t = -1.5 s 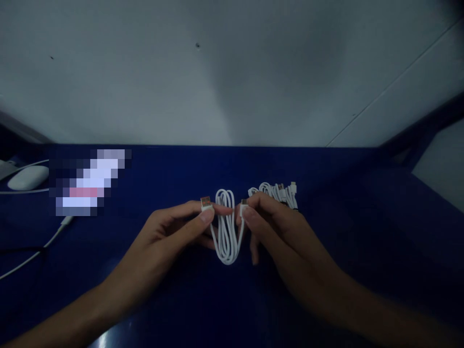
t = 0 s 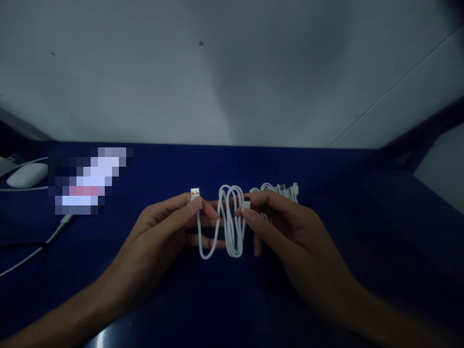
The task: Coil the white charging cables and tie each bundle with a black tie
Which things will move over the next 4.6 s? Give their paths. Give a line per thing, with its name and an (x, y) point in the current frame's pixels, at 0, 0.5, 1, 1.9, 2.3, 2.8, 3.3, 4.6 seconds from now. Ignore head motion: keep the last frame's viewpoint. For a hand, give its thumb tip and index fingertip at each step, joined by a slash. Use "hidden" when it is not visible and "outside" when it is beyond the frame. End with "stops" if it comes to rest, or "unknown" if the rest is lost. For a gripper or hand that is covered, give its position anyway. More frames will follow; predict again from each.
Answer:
white USB charging cable: (229, 222) (226, 226) (224, 228) (223, 232) (226, 233) (226, 231) (225, 233) (228, 237)
left hand: (200, 198)/(222, 219) (223, 221)/(240, 224) (220, 222)/(226, 216) (225, 217)/(240, 219) (216, 222)/(222, 226) (218, 221)/(228, 211) (219, 218)/(230, 222) (222, 223)/(234, 219)
right hand: (240, 208)/(232, 217) (237, 212)/(227, 217) (235, 216)/(232, 228) (228, 221)/(235, 246) (232, 218)/(230, 235) (230, 219)/(229, 234) (230, 221)/(225, 231) (228, 217)/(230, 236)

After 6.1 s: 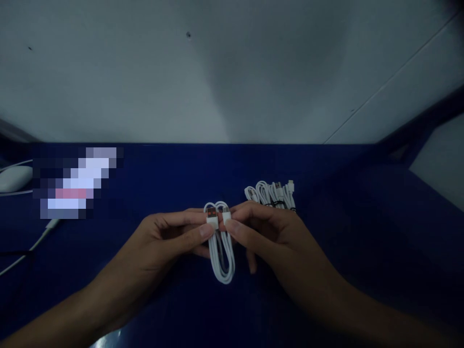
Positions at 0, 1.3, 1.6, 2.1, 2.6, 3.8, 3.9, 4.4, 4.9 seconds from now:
left hand: (214, 226)/(228, 218) (213, 228)/(231, 219) (212, 230)/(229, 221) (213, 228)/(230, 223) (215, 228)/(231, 225) (213, 225)/(227, 224) (213, 226)/(229, 224) (219, 227)/(233, 228) (215, 226)/(229, 221)

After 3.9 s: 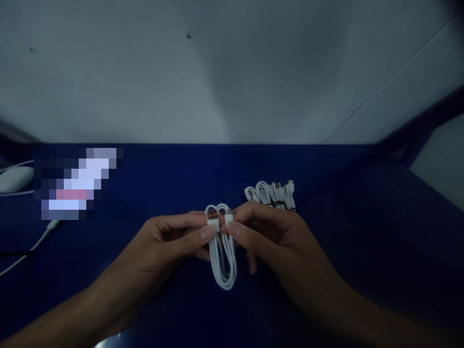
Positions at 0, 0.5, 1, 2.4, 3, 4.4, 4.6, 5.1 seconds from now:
white USB charging cable: (222, 246) (223, 248) (222, 246) (220, 253) (221, 253) (223, 259) stops
left hand: (214, 226)/(229, 224) (220, 228)/(234, 229) (216, 226)/(229, 222) (213, 230)/(218, 246) (220, 235)/(215, 246) (223, 241)/(219, 252) (223, 241)/(219, 250) (225, 241)/(220, 248)
right hand: (222, 223)/(227, 243) (222, 224)/(228, 245) (224, 224)/(227, 239) (225, 231)/(224, 261) (224, 234)/(239, 269) (220, 237)/(251, 272) stops

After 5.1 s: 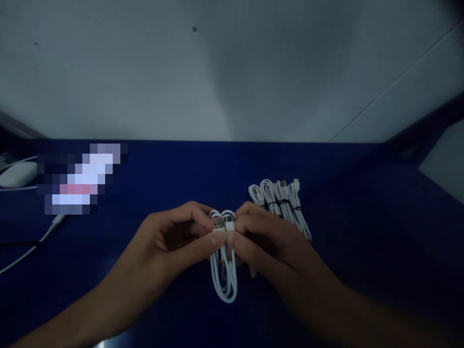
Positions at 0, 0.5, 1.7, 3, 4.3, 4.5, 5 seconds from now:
left hand: (226, 239)/(222, 246) (224, 238)/(221, 246) (224, 237)/(223, 250) (227, 240)/(217, 254) (224, 238)/(219, 251) (223, 237)/(221, 252) (222, 239)/(218, 254)
right hand: (224, 235)/(251, 268) (223, 234)/(249, 266) (227, 234)/(257, 269) (225, 243)/(246, 275) (228, 243)/(246, 277) (229, 243)/(252, 277) (228, 243)/(255, 276)

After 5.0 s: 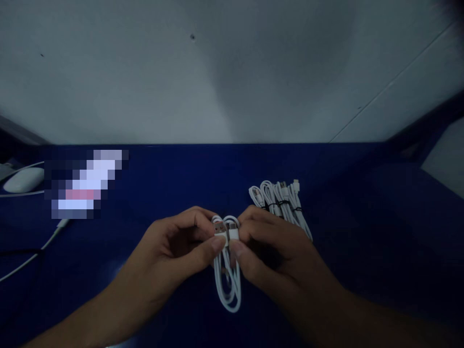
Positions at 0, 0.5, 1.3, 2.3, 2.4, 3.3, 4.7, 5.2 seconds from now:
white USB charging cable: (227, 263) (226, 262) (226, 262) (229, 246) (229, 246) (228, 249) (228, 249) (224, 247)
left hand: (224, 241)/(220, 257) (229, 240)/(223, 254) (227, 240)/(221, 255) (220, 227)/(238, 224) (222, 227)/(241, 225) (217, 225)/(237, 227) (217, 224)/(237, 234) (208, 220)/(230, 220)
right hand: (230, 246)/(258, 279) (229, 245)/(256, 277) (231, 243)/(254, 276) (237, 224)/(240, 254) (238, 225)/(236, 252) (238, 223)/(241, 265) (235, 223)/(250, 265) (236, 227)/(250, 269)

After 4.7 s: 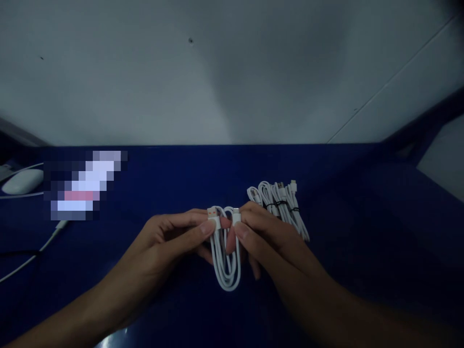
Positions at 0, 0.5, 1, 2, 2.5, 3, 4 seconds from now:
white USB charging cable: (225, 247) (222, 245) (221, 237) (213, 224) (222, 240) (229, 249) (246, 236)
left hand: (215, 223)/(235, 233) (206, 219)/(228, 219) (204, 216)/(222, 216) (185, 200)/(203, 208) (210, 223)/(226, 222) (218, 229)/(217, 281) (195, 217)/(203, 247)
right hand: (232, 222)/(247, 263) (233, 225)/(247, 267) (232, 226)/(243, 256) (224, 236)/(217, 247) (223, 242)/(221, 249) (223, 250)/(247, 198) (234, 225)/(247, 238)

